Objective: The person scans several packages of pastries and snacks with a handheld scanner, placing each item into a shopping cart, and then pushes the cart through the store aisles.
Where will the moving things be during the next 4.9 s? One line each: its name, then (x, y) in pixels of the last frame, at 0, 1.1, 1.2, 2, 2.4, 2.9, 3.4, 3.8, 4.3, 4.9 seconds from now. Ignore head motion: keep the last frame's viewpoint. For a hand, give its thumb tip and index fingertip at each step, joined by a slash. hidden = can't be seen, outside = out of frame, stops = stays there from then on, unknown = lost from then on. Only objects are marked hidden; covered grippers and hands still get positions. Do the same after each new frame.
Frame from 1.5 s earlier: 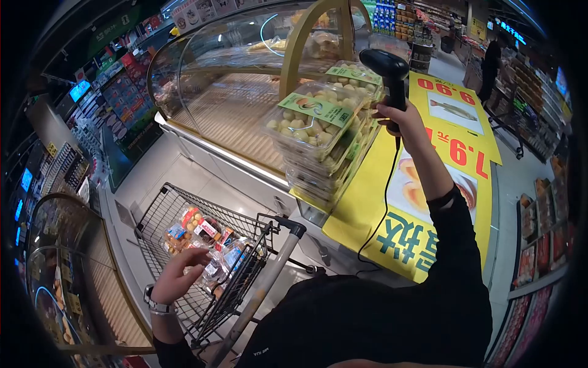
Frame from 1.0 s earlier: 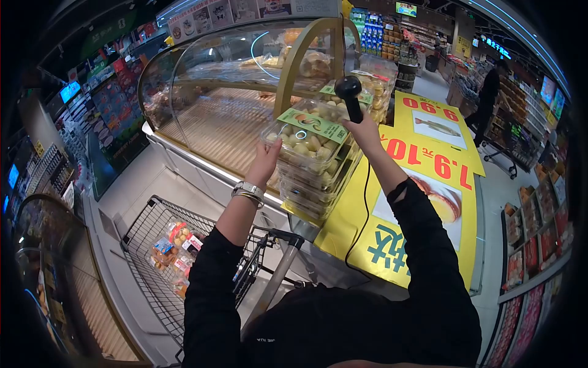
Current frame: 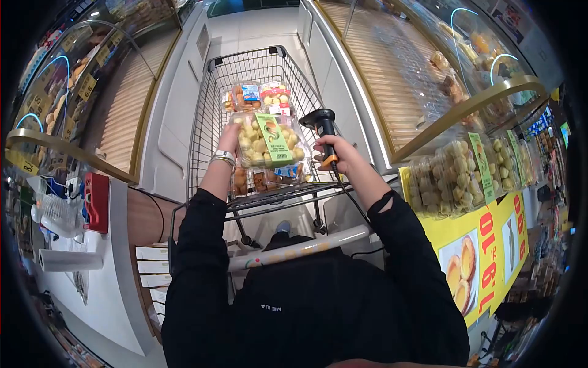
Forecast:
black handheld barcode scanner: (323, 127) (470, 133) (517, 162) (503, 178) (496, 183) (442, 134) (293, 114) (302, 116) (380, 86) (344, 205)
clear pastry box with green label: (269, 139) (298, 165) (298, 165) (298, 165) (298, 165) (298, 165) hidden hidden hidden hidden
clear pastry box with green label: (464, 172) (464, 172) (464, 172) (478, 172) (478, 171) (338, 141) (259, 149) (273, 156) (264, 154) (264, 154)
left hand: (239, 125)/(241, 123) (353, 149)/(355, 137) (389, 145)/(388, 129) (479, 164)/(468, 143) (481, 173)/(479, 148) (285, 95)/(312, 107) (233, 140)/(236, 140) (257, 150)/(258, 150) (226, 245)/(234, 213) (214, 260)/(203, 255)
right hand: (318, 138)/(315, 141) (469, 173)/(454, 159) (508, 200)/(499, 179) (488, 205)/(499, 189) (477, 217)/(489, 198) (426, 166)/(415, 154) (288, 128)/(292, 133) (299, 129)/(299, 132) (373, 143)/(365, 126) (346, 234)/(353, 211)

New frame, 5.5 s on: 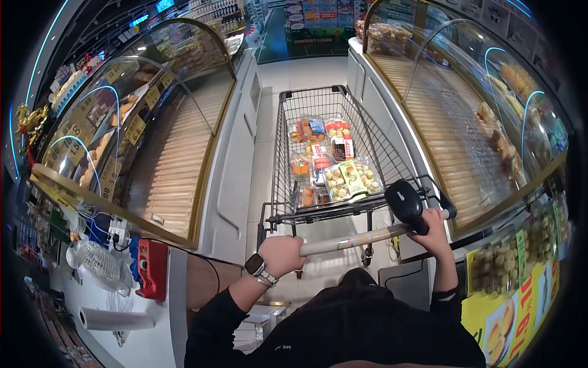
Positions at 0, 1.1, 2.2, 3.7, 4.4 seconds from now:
black handheld barcode scanner: (406, 204) (336, 53) (312, 21) (297, 6) (311, 0)
wire shopping cart: (326, 161) (309, 74) (301, 41) (309, 22) (322, 16)
left hand: (302, 254)/(295, 250) (289, 72)/(286, 72) (282, 28)/(280, 30) (278, 10)/(279, 10) (294, 4)/(295, 4)
right hand: (409, 237)/(415, 219) (346, 64)/(344, 59) (317, 25)/(318, 21) (300, 6)/(300, 5) (310, 1)/(311, 1)

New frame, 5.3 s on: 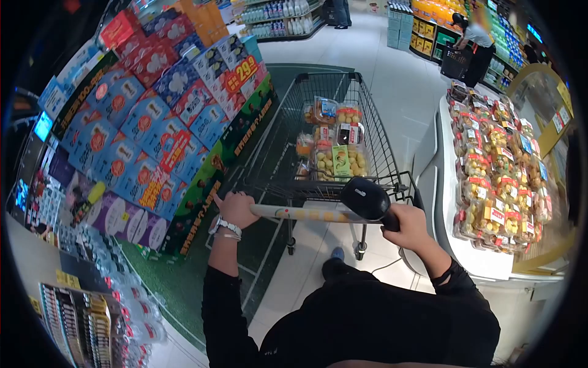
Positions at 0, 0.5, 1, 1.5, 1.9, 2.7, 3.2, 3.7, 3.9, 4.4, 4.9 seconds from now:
black handheld barcode scanner: (368, 201) (359, 87) (339, 43) (344, 26) (373, 17) (417, 17) (445, 24) (465, 30) (473, 35) (496, 51) (518, 67)
wire shopping cart: (329, 147) (344, 52) (338, 24) (360, 15) (390, 12) (422, 13) (443, 18) (471, 30) (479, 35) (496, 45) (517, 62)
left hand: (258, 217)/(251, 209) (278, 105)/(275, 102) (290, 49)/(291, 47) (317, 27)/(317, 25) (350, 16)/(351, 16) (399, 14)/(400, 13) (426, 19)/(431, 19) (451, 27)/(456, 28) (461, 31)/(464, 32) (483, 42)/(484, 43) (505, 58)/(505, 58)
right hand: (386, 229)/(386, 214) (376, 104)/(373, 95) (346, 52)/(347, 45) (347, 33)/(352, 26) (374, 23)/(379, 19) (413, 20)/(417, 19) (439, 25)/(442, 27) (461, 31)/(465, 32) (470, 36)/(473, 37) (492, 49)/(495, 52) (514, 66)/(516, 68)

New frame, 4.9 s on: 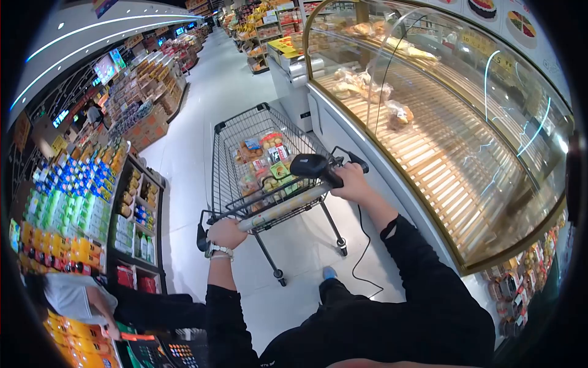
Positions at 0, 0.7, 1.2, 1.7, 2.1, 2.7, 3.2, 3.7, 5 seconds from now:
black handheld barcode scanner: (314, 167) (261, 91) (250, 69) (245, 56) (240, 50) (237, 46) (247, 36) (293, 23) (268, 24)
wire shopping cart: (264, 166) (247, 120) (243, 98) (241, 82) (237, 76) (236, 69) (236, 64) stops
clear pastry box with red and white label: hidden hidden (304, 36) (304, 36) (304, 36) (304, 36) (304, 36) (304, 36) (267, 33)
left hand: (244, 232)/(239, 228) (219, 128)/(217, 128) (215, 96)/(215, 95) (219, 77)/(217, 77) (217, 68)/(216, 69) (215, 61)/(215, 60) (218, 59)/(216, 59) (260, 22)/(261, 24) (250, 31)/(252, 27)
right hand: (333, 194)/(334, 182) (270, 103)/(273, 98) (255, 77)/(259, 74) (250, 61)/(252, 59) (245, 54)/(246, 52) (240, 49)/(242, 48) (247, 39)/(248, 39) (287, 26)/(291, 26) (261, 30)/(267, 26)

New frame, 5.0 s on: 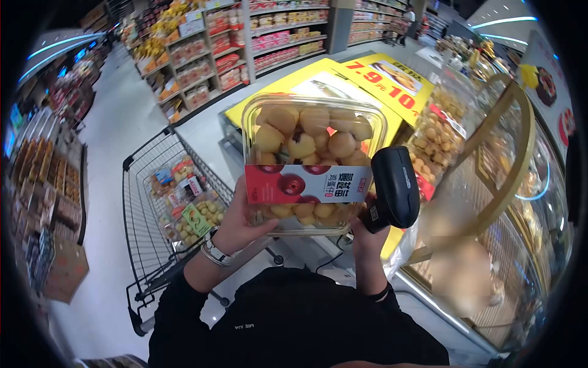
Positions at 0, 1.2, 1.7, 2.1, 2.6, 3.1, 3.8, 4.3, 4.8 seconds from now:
black handheld barcode scanner: (393, 189) (182, 205) (178, 167) (389, 182) (439, 182) (448, 197) (209, 206) (187, 229) (155, 167)
wire shopping cart: (182, 210) (182, 210) (182, 210) (182, 210) (182, 210) (182, 210) (178, 207) (167, 195) (160, 153)
clear pastry box with red and white label: (312, 167) (200, 216) (190, 199) stops
left hand: (277, 226)/(258, 166) (186, 241)/(184, 235) (188, 231)/(190, 228) (242, 187)/(245, 172) (383, 165)/(374, 160) (287, 228)/(284, 182) (167, 304)/(159, 304) (134, 280)/(129, 281) (117, 211)/(114, 212)
right hand: (348, 219)/(369, 188) (185, 216)/(188, 217) (181, 189)/(179, 185) (377, 212)/(383, 194) (422, 195)/(427, 194) (427, 218)/(436, 206) (219, 237)/(217, 220) (198, 253)/(199, 238) (162, 178)/(164, 166)

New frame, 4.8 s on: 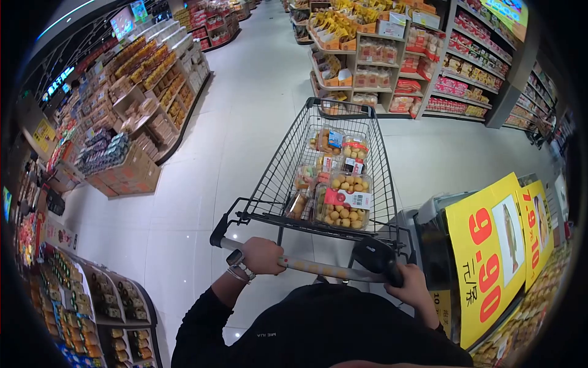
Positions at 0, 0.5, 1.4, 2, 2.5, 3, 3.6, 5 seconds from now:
black handheld barcode scanner: (377, 259) (367, 164) (381, 88) (428, 76) (456, 79) (476, 86) (499, 98) (501, 91)
wire shopping cart: (331, 175) (340, 135) (392, 106) (432, 103) (455, 102) (475, 106) (493, 115) (511, 142)
left hand: (281, 267)/(272, 260) (289, 167)/(284, 161) (345, 76)/(343, 72) (403, 68)/(401, 65) (436, 69)/(435, 68) (459, 76)/(459, 75) (484, 87)/(483, 87) (505, 97)/(505, 97)
right hand: (387, 286)/(393, 269) (374, 191)/(379, 176) (380, 99)/(387, 92) (428, 85)/(432, 82) (454, 84)/(458, 84) (474, 89)/(477, 89) (497, 101)/(500, 101) (499, 90)/(501, 93)

